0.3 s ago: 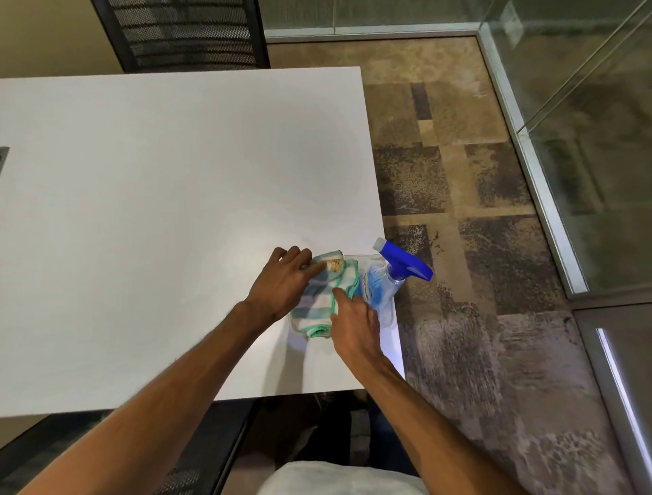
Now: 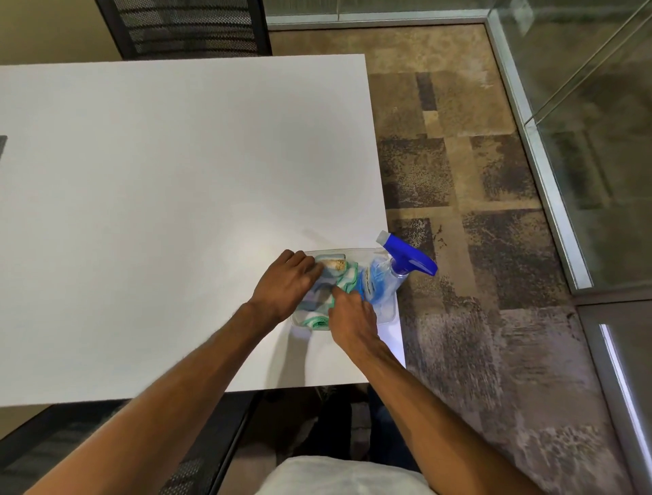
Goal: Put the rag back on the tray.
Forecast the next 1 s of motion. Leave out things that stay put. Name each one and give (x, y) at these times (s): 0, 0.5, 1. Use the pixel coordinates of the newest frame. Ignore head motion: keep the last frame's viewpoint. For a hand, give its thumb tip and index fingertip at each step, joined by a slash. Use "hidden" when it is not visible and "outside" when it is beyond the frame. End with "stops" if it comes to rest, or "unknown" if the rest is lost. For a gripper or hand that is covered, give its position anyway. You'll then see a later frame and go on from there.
right hand: (329, 308)/(333, 290) (291, 327)/(302, 313) (298, 325)/(308, 309)

